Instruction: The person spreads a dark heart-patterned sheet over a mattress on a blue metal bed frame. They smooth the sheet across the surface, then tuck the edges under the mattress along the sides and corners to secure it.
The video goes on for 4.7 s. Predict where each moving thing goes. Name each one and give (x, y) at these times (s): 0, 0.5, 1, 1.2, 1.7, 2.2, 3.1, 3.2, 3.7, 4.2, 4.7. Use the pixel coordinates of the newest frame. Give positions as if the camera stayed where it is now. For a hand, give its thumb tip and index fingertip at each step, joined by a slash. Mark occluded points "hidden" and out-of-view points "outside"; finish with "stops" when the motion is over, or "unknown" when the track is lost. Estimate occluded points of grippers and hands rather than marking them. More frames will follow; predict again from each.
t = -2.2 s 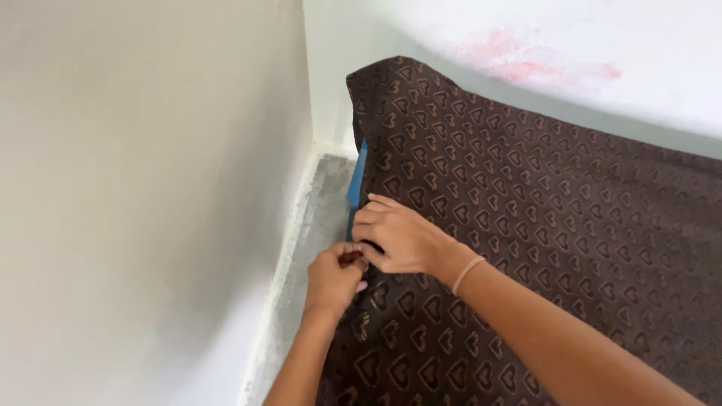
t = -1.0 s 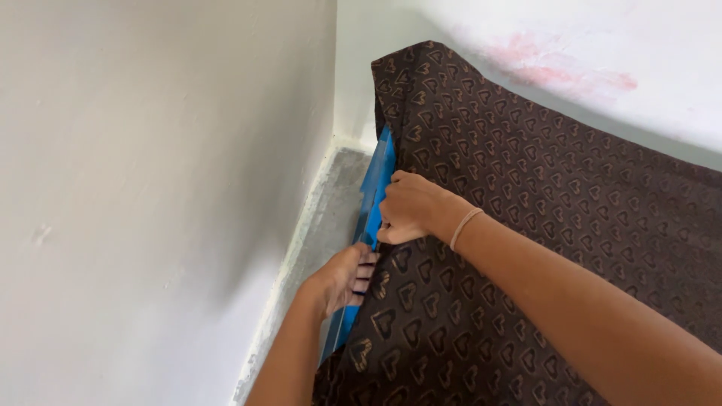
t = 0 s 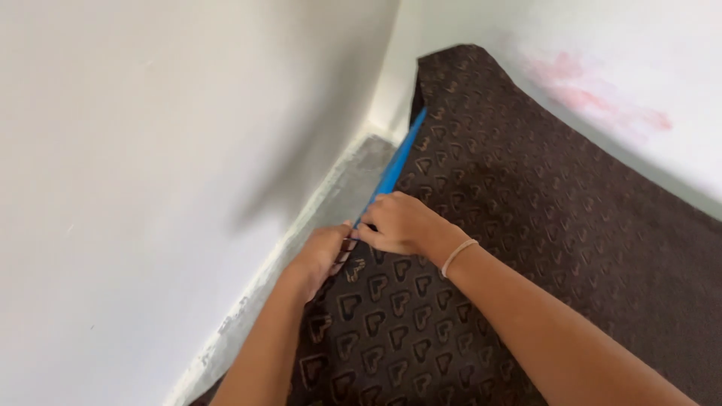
dark brown heart-patterned sheet: (525, 242) (461, 256) (453, 268) (450, 269) (449, 268) (459, 254) (458, 264) (456, 262) (457, 239) (491, 220) (509, 223)
left hand: (348, 222)/(364, 242) (277, 297)/(294, 299) (259, 347)/(269, 348) (269, 346)/(282, 359) outside/(266, 391) outside (298, 373)/(272, 349) (291, 380)/(276, 347) (284, 377)/(263, 358) (366, 241)/(357, 230) (370, 234)/(366, 237)
right hand: (361, 229)/(374, 230) (292, 285)/(303, 276) (294, 298)/(337, 289) (292, 306)/(336, 294) (286, 308)/(326, 288) (278, 314)/(321, 295) (269, 319)/(313, 323) (292, 279)/(336, 288) (330, 222)/(361, 229) (355, 219)/(374, 232) (391, 191)/(396, 193)

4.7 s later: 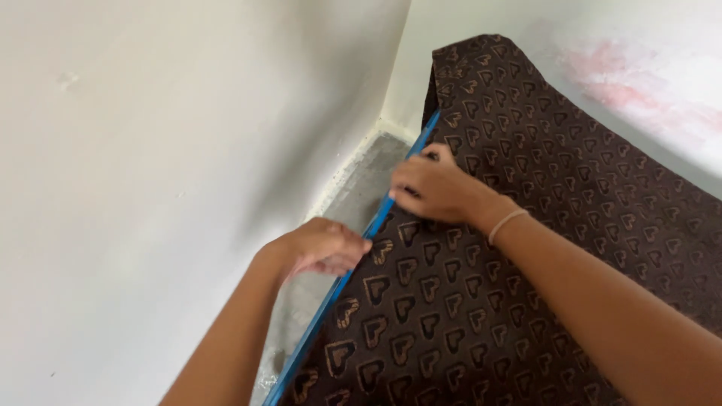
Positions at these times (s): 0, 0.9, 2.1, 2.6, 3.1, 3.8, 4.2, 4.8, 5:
dark brown heart-patterned sheet: (519, 239) (522, 242) (521, 232) (520, 229) (524, 236) (522, 236) (524, 230) (527, 228) (528, 223)
left hand: (374, 245)/(369, 246) (417, 212)/(399, 229) (474, 145)/(453, 150) (475, 129)/(444, 141) (485, 157)/(471, 168) (484, 140)/(465, 124) (480, 138)/(452, 122) (473, 132)/(448, 113) (465, 122)/(445, 112)
right hand: (397, 199)/(401, 201) (438, 141)/(444, 154) (433, 117)/(464, 138) (458, 88)/(488, 115) (493, 88)/(503, 88) (514, 71)/(521, 81) (513, 49)/(514, 60) (497, 74)/(493, 74) (482, 101)/(507, 75)

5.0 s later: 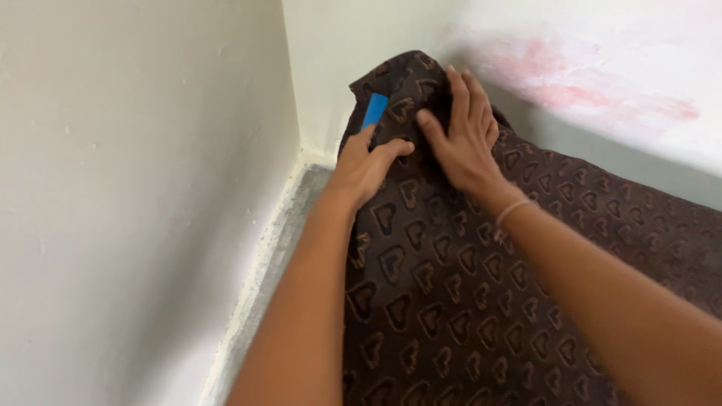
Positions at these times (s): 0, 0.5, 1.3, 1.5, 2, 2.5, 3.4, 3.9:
dark brown heart-patterned sheet: (508, 254) (501, 270) (444, 347) (436, 391) outside outside outside outside
left hand: (407, 146)/(387, 131) (353, 197)/(298, 173) outside outside outside outside outside outside
right hand: (424, 115)/(451, 75) (355, 154)/(355, 128) outside outside outside outside outside outside

